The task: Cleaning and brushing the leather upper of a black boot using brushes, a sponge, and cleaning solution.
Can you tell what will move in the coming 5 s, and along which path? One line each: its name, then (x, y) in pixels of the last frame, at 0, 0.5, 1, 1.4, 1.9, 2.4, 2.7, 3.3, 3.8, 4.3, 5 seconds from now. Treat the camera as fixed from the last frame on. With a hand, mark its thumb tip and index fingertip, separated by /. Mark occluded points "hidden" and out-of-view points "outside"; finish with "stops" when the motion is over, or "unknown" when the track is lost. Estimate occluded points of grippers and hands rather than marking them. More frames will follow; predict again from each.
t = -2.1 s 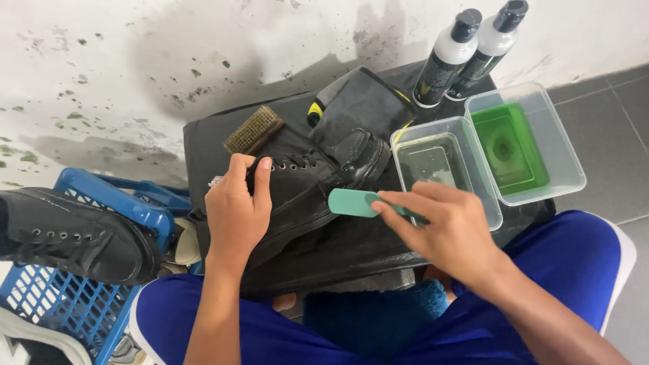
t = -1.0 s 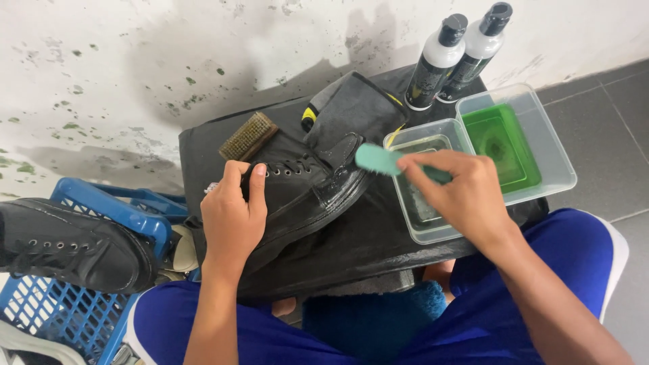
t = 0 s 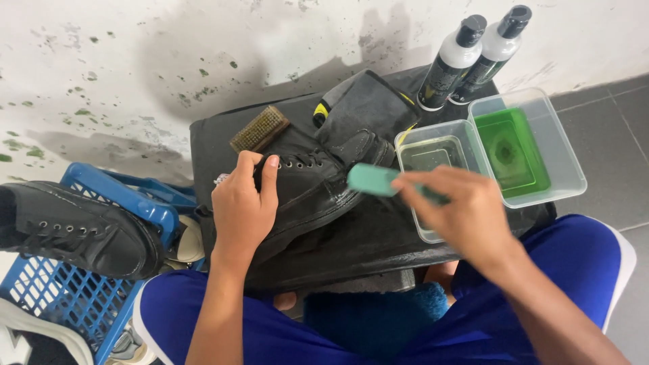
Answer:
black leather lace-up boot: (309, 190) (308, 189) (307, 189) (309, 194) (325, 197) (316, 165) (302, 162) (313, 158) (313, 159) (312, 163) (322, 164)
teal handled scrub brush: (391, 184) (398, 181) (378, 199) (371, 212) (419, 180) (413, 146) (450, 148) (449, 159) (453, 149) (449, 151) (352, 196)
left hand: (272, 159)/(266, 173) (274, 158)/(266, 173) (275, 157)/(268, 169) (284, 172)/(266, 191) (295, 183)/(280, 210) (285, 154)/(280, 173) (265, 154)/(247, 186) (284, 167)/(263, 166) (278, 167)/(258, 187) (272, 166)/(260, 190) (292, 169)/(280, 180)
right hand: (399, 184)/(395, 181) (407, 180)/(403, 176) (387, 198)/(383, 194) (379, 208)/(379, 203) (424, 178)/(426, 172) (413, 141)/(425, 138) (451, 143)/(468, 140) (446, 156)/(469, 150) (458, 139)/(472, 146) (452, 142)/(465, 147) (357, 190)/(361, 188)

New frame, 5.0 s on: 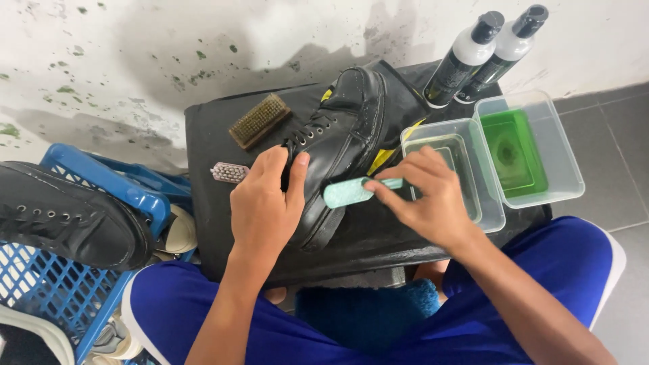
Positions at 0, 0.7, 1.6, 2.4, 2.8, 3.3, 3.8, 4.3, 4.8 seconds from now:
teal handled scrub brush: (365, 189) (364, 201) (402, 160) (408, 154) (406, 159) (397, 168) (416, 129) (412, 146) (422, 121)
right hand: (370, 182)/(375, 180) (369, 196)/(374, 196) (407, 157)/(413, 158) (414, 153)/(414, 154) (415, 159)/(414, 160) (402, 165)/(406, 166) (423, 128)/(424, 130) (415, 143)/(416, 146) (427, 120)/(428, 125)

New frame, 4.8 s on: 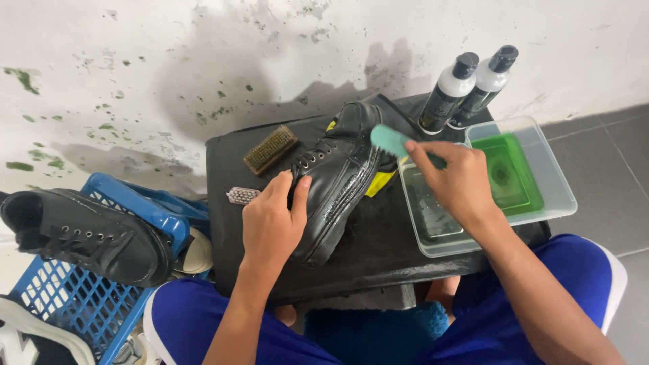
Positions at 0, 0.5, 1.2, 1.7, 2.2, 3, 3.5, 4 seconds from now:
teal handled scrub brush: (407, 148) (393, 163) (380, 185) (360, 210) (380, 176) (370, 192) (356, 212) (368, 195)
right hand: (411, 147)/(413, 151) (397, 163)/(397, 168) (384, 189)/(387, 189) (363, 213)/(364, 209) (385, 183)/(387, 176) (372, 200)/(374, 194) (360, 219)/(360, 211) (372, 203)/(376, 196)

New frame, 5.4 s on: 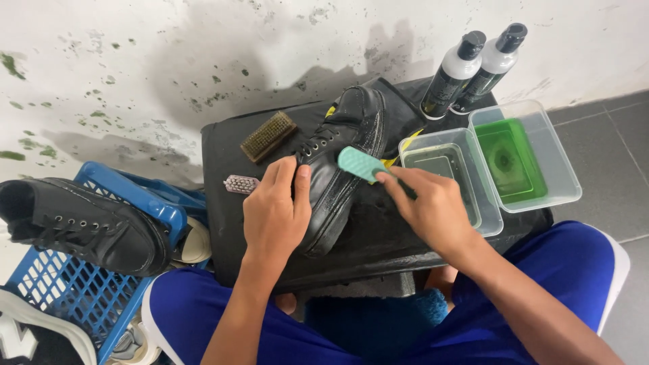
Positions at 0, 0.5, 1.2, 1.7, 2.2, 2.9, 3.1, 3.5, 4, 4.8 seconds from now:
teal handled scrub brush: (376, 171) (375, 176) (399, 145) (347, 221) (360, 204) (361, 197) (350, 212) (354, 208) (378, 189) (349, 226)
left hand: (304, 170)/(298, 165) (312, 171)/(298, 168) (314, 172)/(300, 167) (304, 168)/(293, 164) (293, 166)/(300, 174) (294, 167)/(301, 173) (290, 167)/(300, 172) (299, 169)/(293, 163) (304, 178)/(294, 171) (302, 186)/(281, 148)
right hand: (380, 179)/(386, 171) (380, 177)/(384, 172) (403, 150)/(408, 149) (350, 223)/(354, 216) (363, 209)/(366, 202) (363, 203)/(368, 198) (355, 215)/(360, 211) (358, 210)/(363, 209) (384, 195)/(390, 193) (353, 226)/(359, 226)

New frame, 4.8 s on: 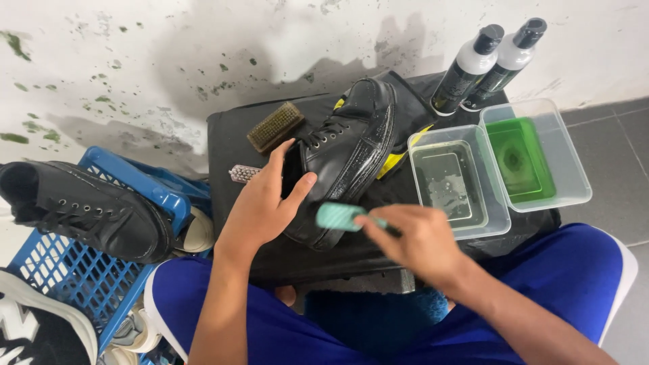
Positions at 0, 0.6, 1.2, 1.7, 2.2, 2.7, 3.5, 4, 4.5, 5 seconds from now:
teal handled scrub brush: (358, 220) (343, 243) (334, 249) (360, 217) (333, 252) (344, 233) (369, 198) (380, 183) (385, 177) (385, 182)
right hand: (362, 220)/(368, 220) (339, 246)/(356, 242) (337, 248)/(348, 248) (364, 216)/(376, 215) (331, 254)/(348, 250) (340, 235)/(359, 228) (367, 202)/(380, 206) (382, 183)/(393, 197) (388, 176)/(401, 188) (390, 183)/(399, 196)

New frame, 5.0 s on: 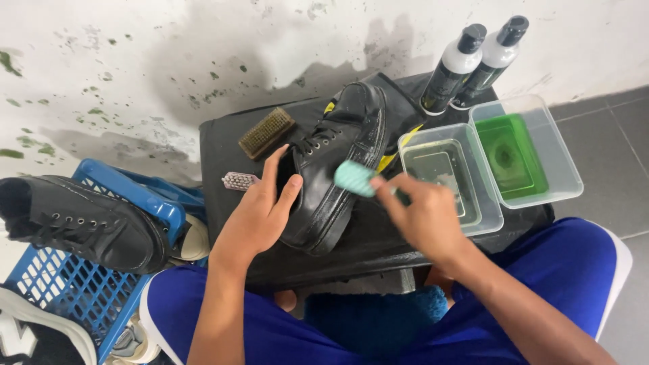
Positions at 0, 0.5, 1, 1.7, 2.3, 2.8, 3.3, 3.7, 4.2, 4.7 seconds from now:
black leather lace-up boot: (334, 166) (336, 166) (339, 166) (339, 164) (347, 164) (344, 164) (342, 165) (341, 166) (340, 163) (335, 165)
teal handled scrub brush: (373, 185) (461, 159) (457, 157) (441, 153) (378, 202) (394, 170) (374, 189) (357, 214) (333, 243) (341, 217)
left hand: (296, 179)/(288, 150) (298, 176)/(290, 146) (302, 178)/(291, 138) (304, 180)/(291, 137) (313, 184)/(314, 145) (308, 179)/(308, 141) (307, 181)/(306, 142) (303, 181)/(305, 142) (302, 179)/(299, 139) (289, 172)/(294, 149)
right hand: (378, 185)/(388, 197) (458, 154)/(478, 167) (456, 149)/(474, 169) (437, 158)/(450, 153) (379, 211)/(376, 195) (394, 179)/(397, 163) (375, 204)/(376, 186) (361, 228)/(360, 215) (333, 257)/(336, 242) (347, 228)/(346, 215)

